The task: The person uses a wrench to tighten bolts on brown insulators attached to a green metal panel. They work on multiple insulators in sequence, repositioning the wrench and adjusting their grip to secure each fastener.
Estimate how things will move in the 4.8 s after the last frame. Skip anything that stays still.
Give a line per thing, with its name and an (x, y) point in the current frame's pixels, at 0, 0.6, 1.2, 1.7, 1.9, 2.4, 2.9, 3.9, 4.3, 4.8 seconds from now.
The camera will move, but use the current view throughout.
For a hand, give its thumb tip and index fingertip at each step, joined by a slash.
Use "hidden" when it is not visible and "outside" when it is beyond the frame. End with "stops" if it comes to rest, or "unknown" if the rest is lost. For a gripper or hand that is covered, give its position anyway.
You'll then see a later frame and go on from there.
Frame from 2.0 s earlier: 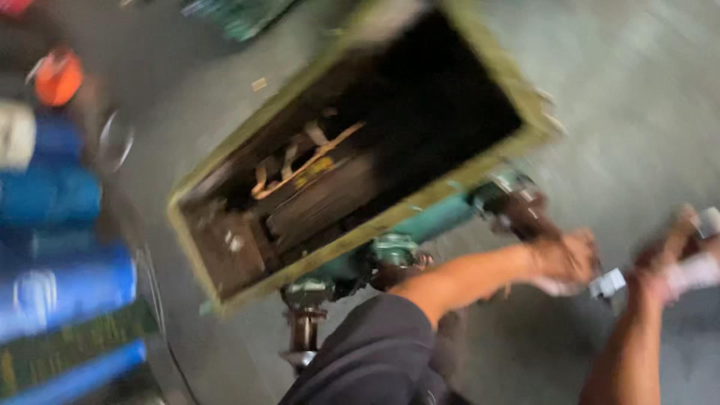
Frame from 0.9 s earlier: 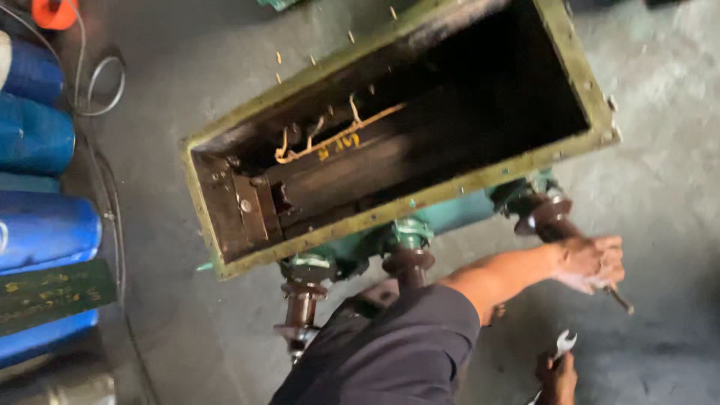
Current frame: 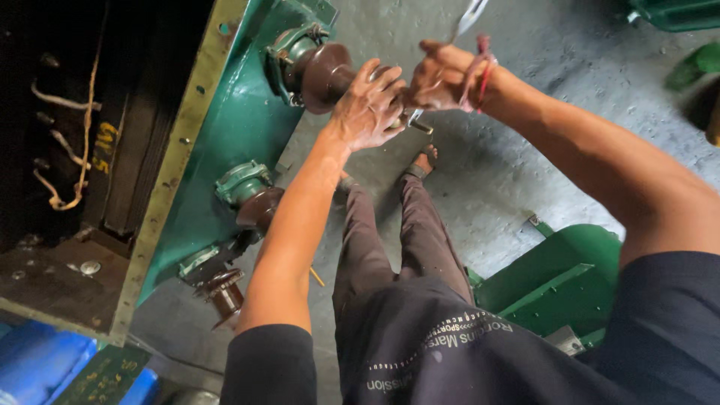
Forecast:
silver open-ended wrench: (447, 58) (405, 173) (441, 55) (425, 161) (481, 103) (455, 63) (459, 105) (454, 58) (453, 92) (515, 251)
left hand: (403, 127)/(400, 105) (396, 127)/(402, 103) (402, 122)/(403, 108) (397, 129)/(397, 105) (395, 126)/(398, 105) (399, 127)/(401, 106) (394, 134)/(393, 113) (403, 133)/(401, 110) (404, 135)/(406, 110) (367, 300)/(356, 288)
right hand: (431, 103)/(435, 98) (417, 118)/(417, 140) (414, 104)/(441, 92) (416, 118)/(410, 126) (444, 105)/(458, 115) (417, 91)/(448, 93) (427, 96)/(449, 102) (415, 76)/(451, 83) (429, 79)/(458, 85) (491, 231)/(504, 239)

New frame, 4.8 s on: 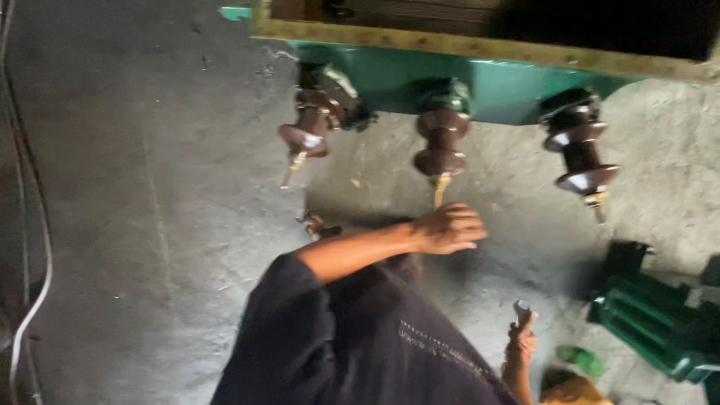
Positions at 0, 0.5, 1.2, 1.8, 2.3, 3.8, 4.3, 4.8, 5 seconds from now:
silver open-ended wrench: (522, 326) (352, 191) (170, 45) outside outside outside outside outside outside
left hand: (471, 247)/(482, 233) (223, 182)/(224, 174) (117, 82)/(125, 88) outside outside outside outside outside outside
right hand: (531, 301)/(516, 314) (342, 177)/(360, 181) (154, 36)/(175, 46) outside outside outside outside outside outside

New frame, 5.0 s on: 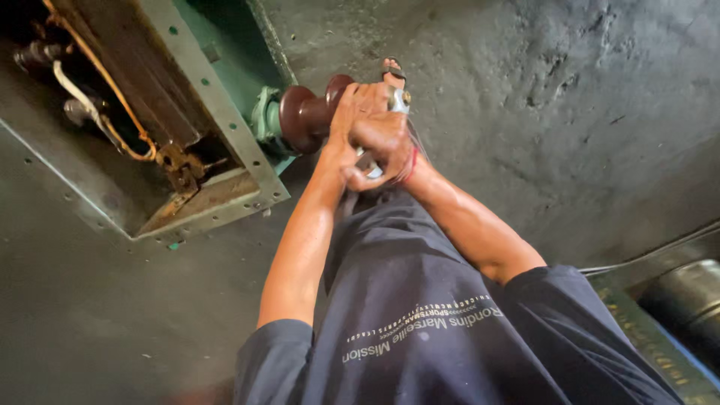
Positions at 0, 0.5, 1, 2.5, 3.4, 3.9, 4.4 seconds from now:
silver open-ended wrench: (385, 133) (390, 130) (408, 59) (423, 111) (408, 132) (422, 136) (410, 27)
left hand: (391, 120)/(389, 94) (381, 115)/(380, 91) (386, 118)/(385, 93) (392, 117)/(385, 93) (393, 108)/(388, 96) (392, 101)/(386, 96) (392, 96)/(386, 92)
right hand: (350, 169)/(363, 150) (353, 163)/(364, 149) (416, 25)/(417, 12) (431, 113)/(427, 109) (401, 166)/(411, 163) (402, 166)/(413, 162) outside

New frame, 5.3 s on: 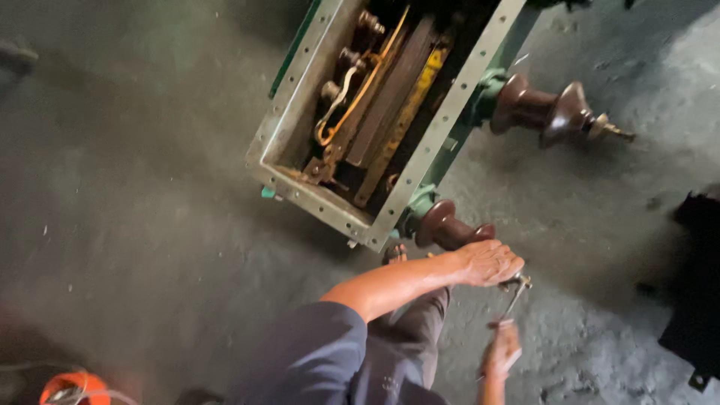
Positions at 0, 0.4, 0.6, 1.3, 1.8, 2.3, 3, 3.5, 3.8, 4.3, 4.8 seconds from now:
silver open-ended wrench: (512, 306) (537, 235) (539, 241) (497, 290) (490, 309) (522, 267) (511, 283) (525, 229) (482, 305) (520, 249) (469, 295)
left hand: (508, 271)/(506, 263) (497, 283)/(501, 268) (499, 266)/(512, 257) (493, 277)/(507, 262) (491, 266)/(512, 253) (494, 279)/(511, 257) (487, 272)/(513, 255) (486, 278)/(502, 255) (486, 270)/(512, 254) (487, 277)/(508, 253) (485, 272)/(518, 255)
right hand: (507, 313)/(496, 317) (523, 233)/(554, 217) (551, 208)/(565, 209) (472, 295)/(486, 306) (465, 330)/(472, 333) (537, 256)/(546, 247) (512, 274)/(520, 262) (533, 214)/(544, 212) (456, 327)/(469, 327) (535, 232)/(548, 228) (441, 324)/(450, 330)

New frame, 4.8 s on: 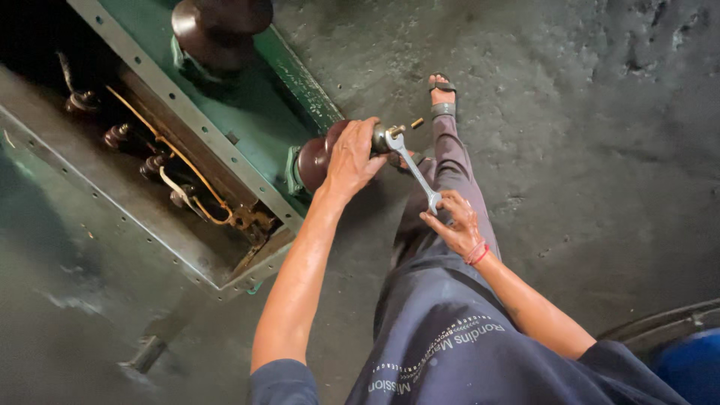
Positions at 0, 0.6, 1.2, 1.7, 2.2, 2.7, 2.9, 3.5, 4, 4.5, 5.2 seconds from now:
silver open-ended wrench: (414, 171) (407, 183) (383, 72) (397, 185) (436, 146) (391, 75) (444, 138) (378, 67) (430, 164) (377, 68) (385, 165)
left hand: (384, 158)/(377, 119) (379, 156)/(379, 118) (385, 150)/(369, 102) (379, 143)/(361, 101) (385, 148)/(355, 102) (383, 137)/(358, 99) (381, 142)/(359, 99) (378, 139)/(356, 108) (378, 138)/(356, 112) (374, 140)/(355, 117) (373, 146)/(345, 124)
right hand: (423, 216)/(436, 210) (418, 238)/(417, 227) (365, 51)/(375, 29) (395, 232)/(400, 223) (444, 160)/(442, 144) (382, 60)/(367, 45) (446, 144)/(444, 137) (354, 41)/(359, 27) (435, 206)/(438, 200) (352, 44)/(352, 32) (387, 177)/(384, 169)

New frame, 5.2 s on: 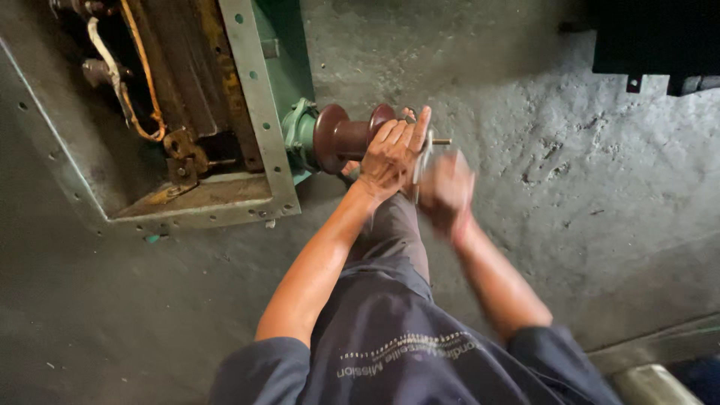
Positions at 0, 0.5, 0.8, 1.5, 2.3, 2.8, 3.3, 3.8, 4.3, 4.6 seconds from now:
silver open-ended wrench: (421, 166) (438, 175) (430, 148) (428, 171) (433, 165) (437, 81) (422, 195) (435, 90) (447, 158) (432, 194)
left hand: (415, 143)/(424, 110) (411, 138)/(423, 105) (413, 139)/(420, 106) (413, 145)/(420, 113) (411, 145)/(418, 115) (412, 150)/(418, 114) (412, 144)/(417, 114) (414, 155)/(408, 114) (417, 156)/(416, 127) (413, 153)/(417, 124)
right hand: (416, 178)/(418, 170) (432, 206)/(438, 206) (419, 135)/(425, 127) (417, 174)/(435, 180) (425, 151)/(433, 161) (435, 58)/(438, 52) (413, 253)/(416, 243) (429, 49)/(437, 36) (453, 144)/(452, 141) (423, 225)/(430, 226)

